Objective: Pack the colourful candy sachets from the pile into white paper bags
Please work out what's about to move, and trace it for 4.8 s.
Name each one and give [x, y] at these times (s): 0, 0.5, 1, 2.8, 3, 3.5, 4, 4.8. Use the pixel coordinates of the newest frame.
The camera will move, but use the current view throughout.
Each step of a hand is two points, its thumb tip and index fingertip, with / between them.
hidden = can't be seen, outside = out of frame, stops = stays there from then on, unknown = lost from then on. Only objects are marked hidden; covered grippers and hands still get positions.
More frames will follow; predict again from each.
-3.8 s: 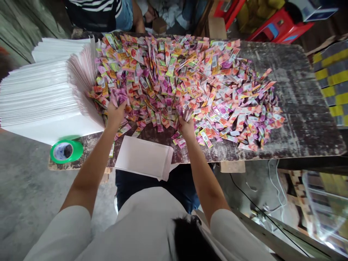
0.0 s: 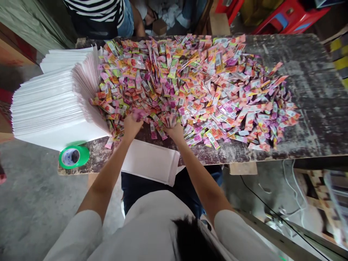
white paper bag: [151, 162] [151, 162] [151, 162] [145, 149] [142, 148] [143, 146] [145, 143] [169, 131]
bunch of colourful candy sachets: [171, 122] [182, 127] [188, 117] [181, 156] [170, 151] [166, 153] hidden hidden
handful of pink and purple candy sachets: [138, 115] [126, 120] [170, 108] hidden hidden hidden hidden hidden
left hand: [143, 120]/[139, 116] [141, 120]/[136, 118] [175, 111]/[172, 108] [164, 156]/[162, 151] [159, 152]/[159, 150] [155, 155]/[158, 151] [160, 154]/[161, 154] [158, 161]/[158, 159]
right hand: [161, 128]/[167, 125] [173, 130]/[176, 128] [182, 120]/[185, 118] [181, 163]/[181, 148] [175, 157]/[176, 143] [173, 156]/[169, 146] [171, 151]/[170, 146] [166, 159]/[167, 153]

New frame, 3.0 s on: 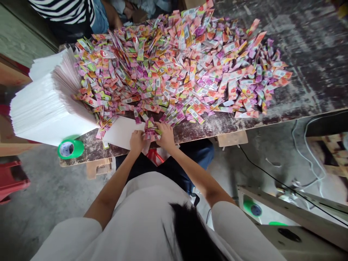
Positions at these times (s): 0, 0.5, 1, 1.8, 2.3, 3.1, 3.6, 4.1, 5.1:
white paper bag: [125, 133] [124, 130] [124, 125] [145, 112] [132, 118] [123, 124] [124, 130] [125, 131] [139, 121]
bunch of colourful candy sachets: [151, 131] [149, 135] hidden hidden hidden [147, 136] [149, 139] [145, 143] [149, 141]
left hand: [143, 136]/[143, 133] [138, 137]/[140, 134] [141, 135]/[141, 134] [141, 142]/[142, 141] [147, 147]/[146, 139] [145, 147]/[144, 141] [150, 150]/[152, 152] [150, 148]/[153, 149] [147, 140]/[146, 136]
right hand: [156, 137]/[155, 124] [156, 136]/[152, 128] [153, 131]/[153, 128] [146, 138]/[148, 133] [145, 148]/[148, 134] [142, 142]/[143, 129] [143, 144]/[145, 131] [142, 149]/[142, 137] [151, 147]/[150, 136]

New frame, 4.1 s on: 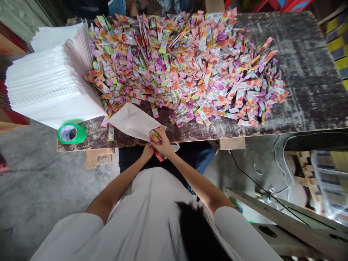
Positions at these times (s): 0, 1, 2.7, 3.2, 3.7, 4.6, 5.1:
white paper bag: [134, 122] [151, 113] [159, 132] [163, 120] stops
left hand: [157, 142]/[159, 143] [159, 133]/[158, 128] [159, 149]/[158, 150] [157, 141]/[154, 146] [158, 129]/[157, 132] [149, 134]/[157, 123] [150, 143]/[155, 139]

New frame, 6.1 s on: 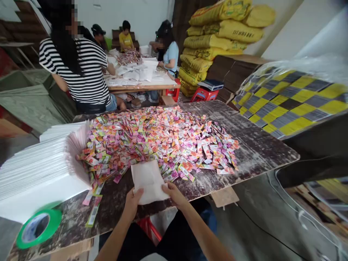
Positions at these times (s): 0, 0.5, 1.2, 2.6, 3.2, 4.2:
white paper bag: [148, 181] [155, 191] hidden hidden hidden hidden
bunch of colourful candy sachets: hidden hidden hidden hidden [139, 174] [137, 163]
handful of green and pink candy sachets: hidden hidden hidden hidden [128, 179] [102, 185]
left hand: [143, 188]/[144, 188] [138, 204]/[142, 203] [123, 192]/[123, 191] [110, 173]/[111, 168] [121, 183]/[126, 176] [107, 188]/[102, 182]
right hand: [161, 186]/[159, 186] [163, 191]/[157, 185] [135, 138]/[133, 137] [127, 166]/[128, 161] [138, 177]/[139, 172] [137, 167]/[137, 160]

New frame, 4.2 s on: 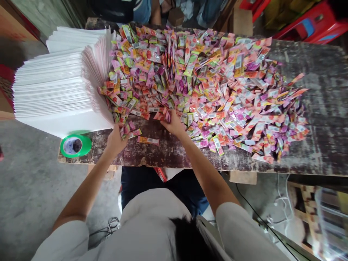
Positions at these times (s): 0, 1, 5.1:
bunch of colourful candy sachets: [164, 115] hidden [209, 111]
handful of green and pink candy sachets: [125, 129] [143, 133] hidden
left hand: [129, 133]/[124, 125] [139, 136]/[141, 131] unknown

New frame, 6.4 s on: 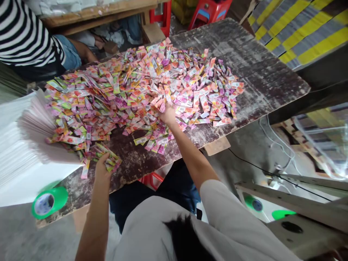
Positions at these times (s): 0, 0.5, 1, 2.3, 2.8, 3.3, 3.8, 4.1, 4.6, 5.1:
bunch of colourful candy sachets: [160, 104] [168, 115] [177, 126] [147, 149] [125, 173] [131, 169] [138, 161] [141, 162] [151, 162] [142, 168]
handful of green and pink candy sachets: [109, 159] [109, 171] hidden [119, 171] hidden hidden hidden hidden hidden hidden
white paper bag: hidden hidden hidden hidden hidden hidden [30, 187] [27, 189] [76, 177] [112, 166]
left hand: [111, 152]/[109, 153] [115, 168]/[114, 165] unknown

